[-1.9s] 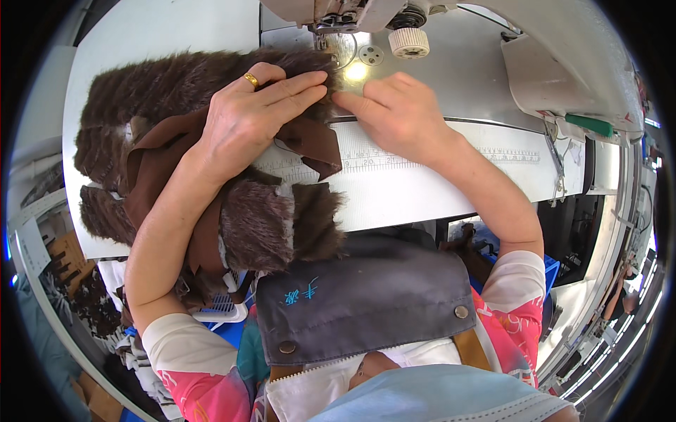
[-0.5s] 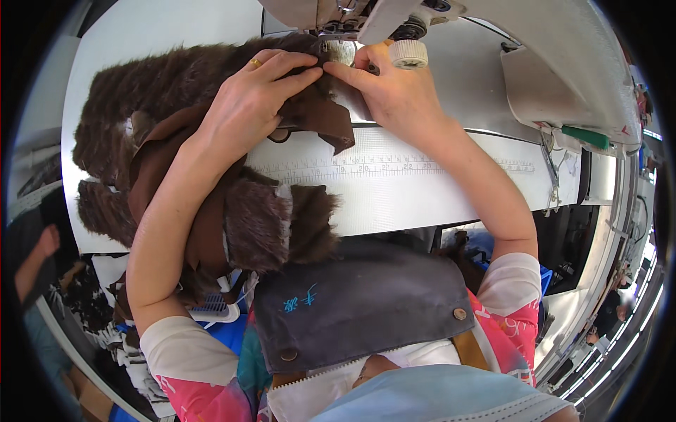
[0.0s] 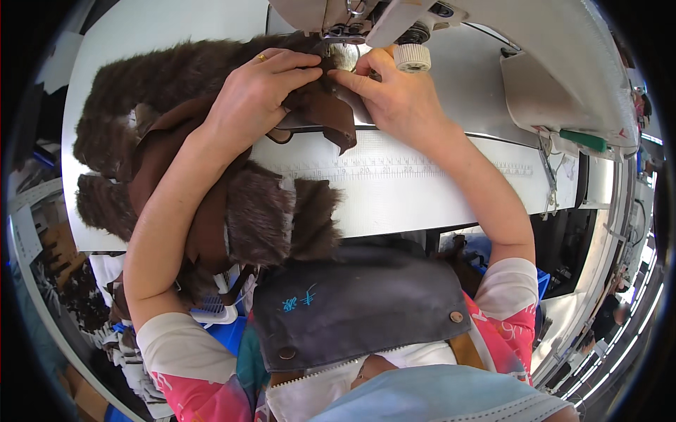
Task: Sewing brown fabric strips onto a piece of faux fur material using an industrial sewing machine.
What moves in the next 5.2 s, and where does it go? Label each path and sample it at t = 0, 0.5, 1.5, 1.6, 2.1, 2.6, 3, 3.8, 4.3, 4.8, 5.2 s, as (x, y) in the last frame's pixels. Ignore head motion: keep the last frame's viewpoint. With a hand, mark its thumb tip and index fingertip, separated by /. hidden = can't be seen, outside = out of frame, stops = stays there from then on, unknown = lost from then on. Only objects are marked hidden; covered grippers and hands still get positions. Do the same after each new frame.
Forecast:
bunch of brown fabric strips: (174, 142) (169, 132) (151, 176) (128, 199) (185, 128) (230, 166) (249, 144) (262, 140) (267, 138) (279, 128) (282, 130)
brown faux fur piece: (180, 77) (170, 69) (153, 31) stops
brown faux fur piece: (254, 216) (254, 216) (254, 216) (232, 175) (245, 133) (273, 121) (113, 127) stops
left hand: (275, 94)/(315, 66) (269, 81)/(309, 57) (59, 111)/(65, 115) (101, 184)/(101, 148) (176, 97)/(184, 76) (253, 118)/(283, 79) (314, 120)/(322, 126) (312, 103)/(311, 100) (313, 114)/(322, 110) (318, 119)/(325, 106) (314, 120)/(320, 107)
right hand: (358, 90)/(337, 78) (360, 83)/(344, 72) (241, 105)/(240, 71) (269, 161)/(269, 104) (280, 223)/(258, 174) (326, 143)/(314, 118) (367, 117)/(345, 102) (348, 113)/(350, 116) (370, 114)/(365, 126) (397, 88)/(360, 101) (361, 121)/(352, 115)

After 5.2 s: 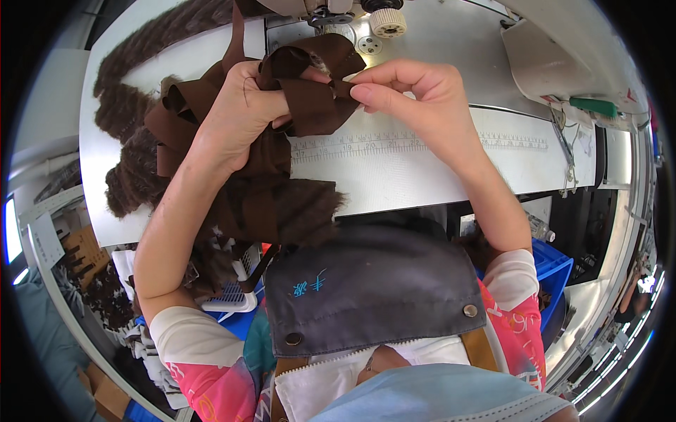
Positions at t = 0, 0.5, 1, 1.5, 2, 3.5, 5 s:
bunch of brown fabric strips: (285, 105) (267, 113) (275, 114) (262, 119) (273, 117) (258, 132) (225, 104)
brown faux fur piece: (129, 110) (129, 110) (129, 110) (129, 110) (129, 110) (294, 103) (282, 44)
left hand: (316, 94)/(322, 82) (288, 77)/(293, 67) (301, 106)/(304, 92) (263, 69)/(274, 63) (314, 76)/(316, 63) (283, 77)/(283, 71) (282, 84)/(309, 61)
right hand: (360, 90)/(352, 86) (327, 123)/(326, 105) (324, 88)/(321, 77) (342, 80)/(333, 72) (345, 96)/(339, 87) (346, 97)/(318, 84) (361, 81)/(334, 64)

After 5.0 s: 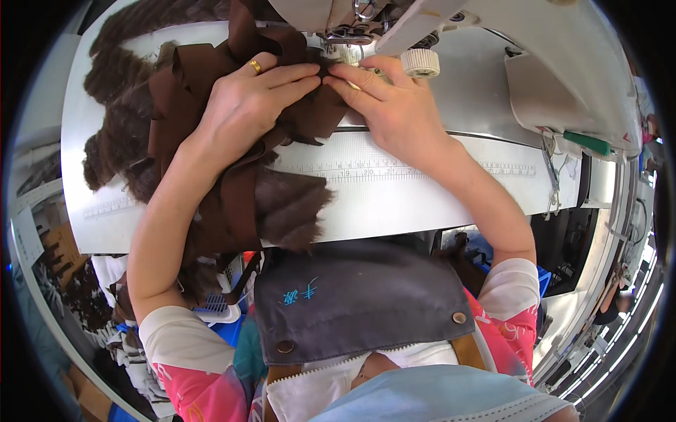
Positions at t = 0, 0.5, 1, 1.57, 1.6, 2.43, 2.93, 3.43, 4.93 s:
bunch of brown fabric strips: (217, 116) (211, 115) (208, 120) (208, 145) (207, 147) (206, 141) (206, 136) (181, 116) (177, 143)
brown faux fur piece: (285, 58) (286, 53) (279, 45) (254, 31) (252, 30) (105, 106) stops
brown faux fur piece: (277, 206) (277, 206) (277, 206) (277, 206) (277, 206) (277, 206) (277, 206) (277, 206) (288, 129)
left hand: (279, 99)/(311, 76) (269, 95)/(307, 73) (269, 82)/(308, 62) (273, 78)/(302, 59) (271, 74)/(301, 55) unknown
right hand: (362, 101)/(336, 82) (357, 100)/(334, 80) (357, 92)/(332, 72) (360, 89)/(339, 73) (360, 88)/(341, 71) (320, 148)/(317, 120) (341, 129)/(337, 110) (320, 171)/(313, 128) (374, 110)/(363, 93)

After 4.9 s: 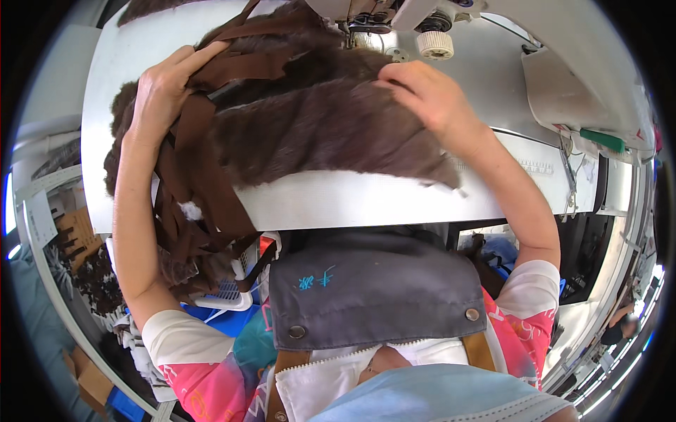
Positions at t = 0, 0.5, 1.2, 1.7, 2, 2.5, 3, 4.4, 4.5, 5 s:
bunch of brown fabric strips: (201, 127) (281, 104) (287, 104) (308, 100) (317, 109) (324, 114) (315, 112) (280, 130) (282, 106) (245, 121)
brown faux fur piece: (312, 116) (338, 105) (340, 105) hidden hidden hidden hidden (322, 118) (330, 98) (306, 70)
left hand: (190, 78)/(221, 39) (335, 75)/(337, 87) (332, 82)/(335, 62) (346, 112)/(340, 82) (371, 104)/(359, 81) (363, 113)/(361, 93) (339, 101)/(343, 94) (335, 113)/(344, 100) (296, 60)/(319, 36) (314, 123)/(337, 96)
right hand: (395, 100)/(384, 83) (401, 109)/(381, 91) (359, 116)/(347, 115) (384, 85)/(374, 65) (397, 86)/(389, 64) (391, 124)/(395, 100) (377, 119)/(366, 113) (382, 149)/(357, 125) (383, 149)/(361, 127) (390, 126)/(389, 120)

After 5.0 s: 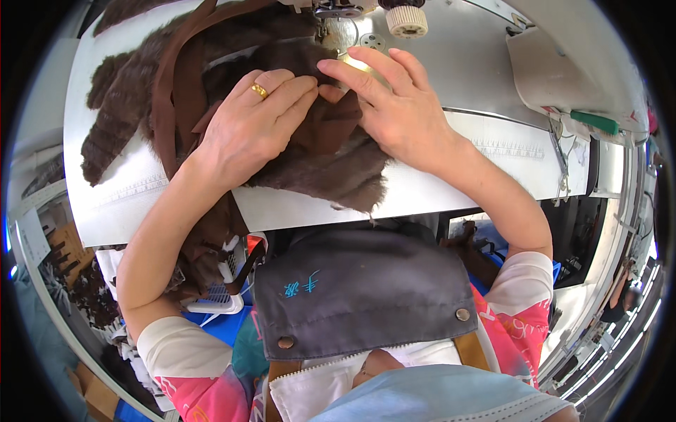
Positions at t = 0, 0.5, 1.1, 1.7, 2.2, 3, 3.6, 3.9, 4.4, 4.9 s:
bunch of brown fabric strips: (217, 121) (202, 106) (196, 102) (191, 106) (131, 176) (223, 151) (295, 127) (300, 133) (265, 132) (238, 127)
brown faux fur piece: (280, 63) (269, 37) (260, 27) (245, 22) (112, 91) stops
brown faux fur piece: (322, 172) (322, 172) (322, 172) (322, 172) (322, 172) (322, 172) (322, 172) (322, 172) (341, 83) (286, 103)
left hand: (287, 117)/(310, 88) (288, 79)/(311, 55) (285, 69)/(309, 51) (273, 64)/(298, 45) unknown
right hand: (368, 115)/(368, 110) (370, 79)/(353, 72) (375, 78)/(358, 66) (376, 69)/(361, 55) (331, 95)/(314, 79) (315, 139)/(296, 109) (373, 147)/(388, 113) (366, 145)/(366, 133) (385, 118)/(376, 96) (339, 122)/(326, 100)

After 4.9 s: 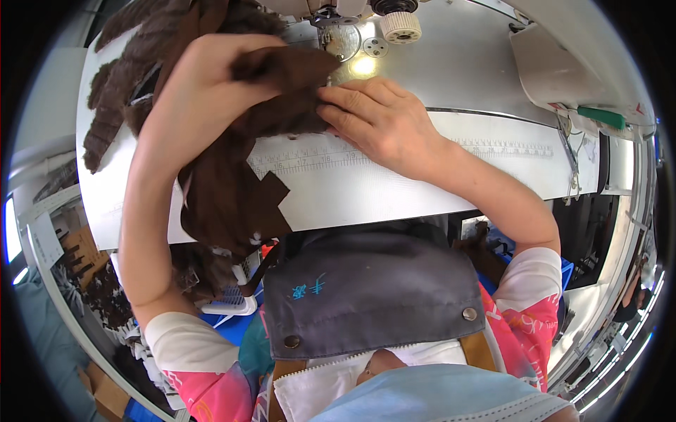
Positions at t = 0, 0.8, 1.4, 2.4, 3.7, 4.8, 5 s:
bunch of brown fabric strips: (243, 137) (232, 149) (237, 167) (242, 155) (320, 213) (232, 175) (470, 148)
brown faux fur piece: (290, 111) (285, 100) (269, 74) (231, 66) (158, 99) hidden hidden
left hand: (274, 87)/(281, 67) (267, 51)/(275, 42) (274, 123)/(300, 91) (277, 75)/(310, 54) (171, 70)/(205, 16) unknown
right hand: (343, 128)/(329, 106) (351, 117)/(324, 100) (353, 109)/(340, 97) (369, 75)/(348, 65) (345, 188)/(319, 185) (215, 69)/(193, 67) unknown

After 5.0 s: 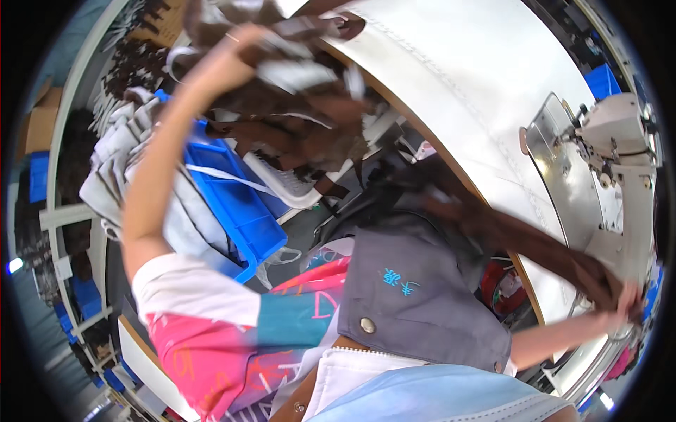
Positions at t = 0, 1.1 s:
bunch of brown fabric strips: (539, 248) (534, 232)
left hand: (245, 69)/(274, 31) (156, 195)/(143, 157)
right hand: (625, 301)/(628, 287) (578, 194)/(576, 182)

